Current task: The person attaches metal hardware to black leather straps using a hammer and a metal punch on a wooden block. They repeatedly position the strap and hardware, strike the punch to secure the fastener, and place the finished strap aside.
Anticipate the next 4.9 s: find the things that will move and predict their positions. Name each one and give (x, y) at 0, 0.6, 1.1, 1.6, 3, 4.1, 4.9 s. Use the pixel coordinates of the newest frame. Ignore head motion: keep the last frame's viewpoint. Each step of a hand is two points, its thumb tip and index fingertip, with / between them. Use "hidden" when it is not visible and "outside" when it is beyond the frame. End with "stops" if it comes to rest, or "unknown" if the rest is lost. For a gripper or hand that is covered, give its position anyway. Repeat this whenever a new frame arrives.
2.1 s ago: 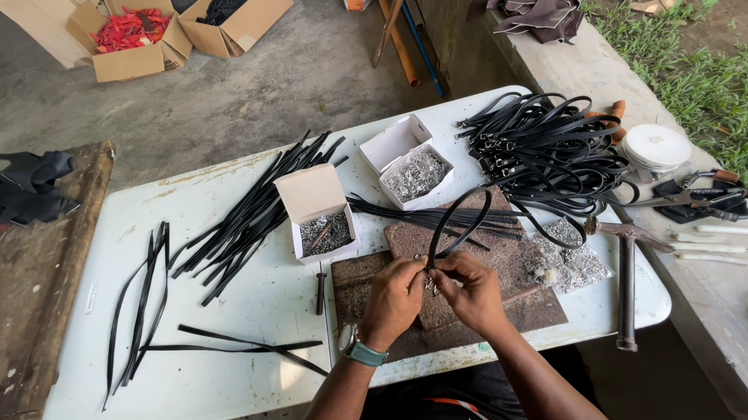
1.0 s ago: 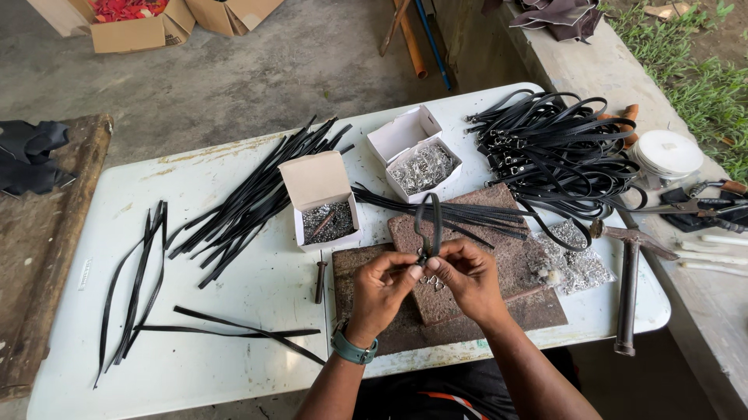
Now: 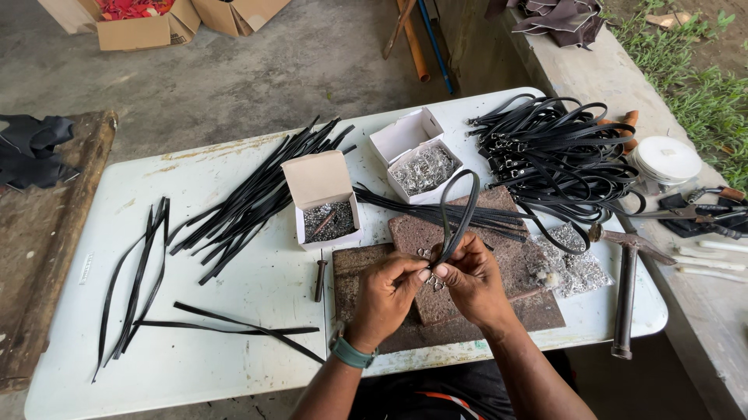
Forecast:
black leather loop strap with metal clasp: (456, 222) (476, 238) (470, 238) (468, 247) (432, 274) (408, 289) (406, 304)
left hand: (428, 273)/(426, 267) (424, 267)/(423, 257) (429, 275)/(421, 263) (416, 275)/(414, 270) (378, 293)/(377, 286) (351, 302)/(350, 299) (376, 300)/(362, 305)
right hand: (438, 269)/(448, 254) (436, 263)/(438, 256) (435, 267)/(436, 259) (432, 277)/(439, 271) (465, 272)/(464, 265) (380, 306)/(368, 298) (342, 214)/(344, 211)

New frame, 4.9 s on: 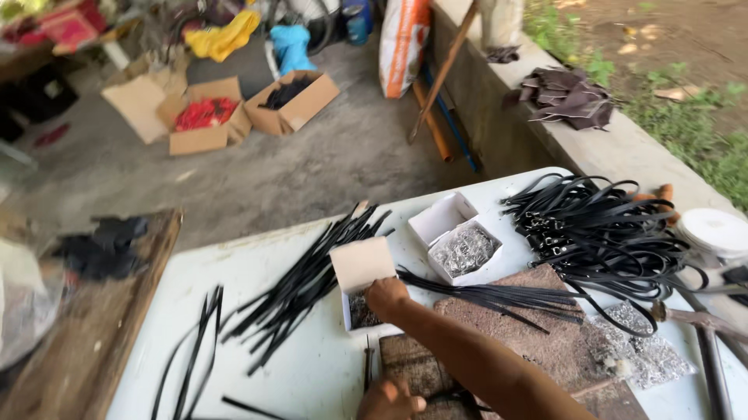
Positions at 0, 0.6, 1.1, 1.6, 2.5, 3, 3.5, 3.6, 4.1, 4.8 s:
black leather loop strap with metal clasp: (453, 399) (437, 388) (440, 388) (455, 375) (472, 364) (447, 397) (413, 386) (413, 388) (413, 386) (452, 391)
metal hammer: (709, 362) (709, 362) (709, 362) (709, 362) (709, 362) (709, 362) (709, 362) (709, 362) (709, 362) (690, 360)
metal punch: (368, 367) (368, 367) (368, 367) (368, 367) (368, 367) (368, 367) (368, 367) (357, 364) (381, 370) (396, 379)
left hand: (420, 394)/(405, 401) (415, 392)/(403, 407) (407, 392)/(395, 404) (403, 398)/(398, 401) (413, 401)/(406, 389) (400, 397)/(401, 381) (395, 384)/(392, 381) (376, 371)/(370, 364) (385, 371)/(380, 364) (405, 385)/(402, 375)
right hand: (378, 298)/(380, 295) (371, 289)/(371, 279) (405, 366)/(401, 365) (410, 394)/(404, 379) (430, 395)/(412, 370) (421, 389)/(414, 381) (419, 392)/(409, 388) (424, 394)/(409, 388) (428, 392)/(409, 383) (671, 378)/(718, 358)

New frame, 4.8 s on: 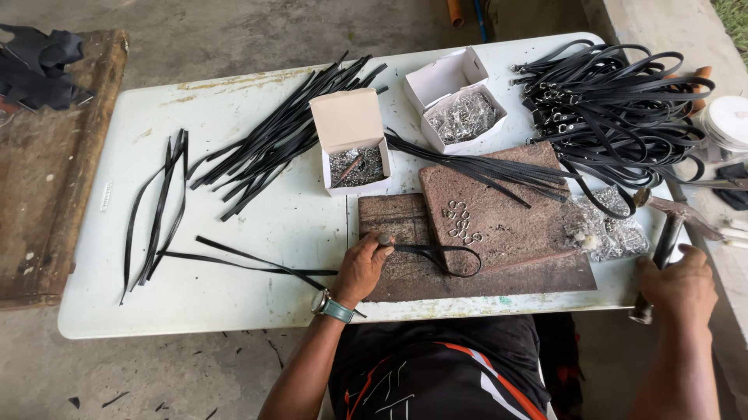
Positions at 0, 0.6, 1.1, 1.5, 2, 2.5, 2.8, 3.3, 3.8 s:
black leather loop strap with metal clasp: (437, 255) (439, 252) (427, 251) (456, 252) (456, 252) (466, 257) (472, 252) (459, 227) (486, 214)
metal hammer: (663, 249) (637, 219) (425, 240) (709, 253) (729, 254) (704, 260) stops
metal punch: (383, 241) (387, 239) (386, 246) (368, 206) (365, 236) (342, 232) stops
flat black leather strip: hidden hidden hidden hidden hidden hidden hidden (304, 187) (310, 201)
left hand: (391, 247)/(389, 238) (395, 245)/(390, 234) (392, 252)/(389, 243) (374, 222)/(369, 219) (399, 258)/(390, 235) (412, 261)/(408, 249) (389, 245)/(383, 230) (319, 218)/(315, 209) (362, 225)/(351, 209)
right hand: (639, 262)/(690, 249) (610, 224)/(625, 220) (456, 239)/(451, 223) (665, 256)/(687, 242) (692, 255)/(719, 251) (655, 227)/(687, 203) (424, 266)/(421, 237) (449, 237)/(449, 225) (466, 218)/(460, 200)

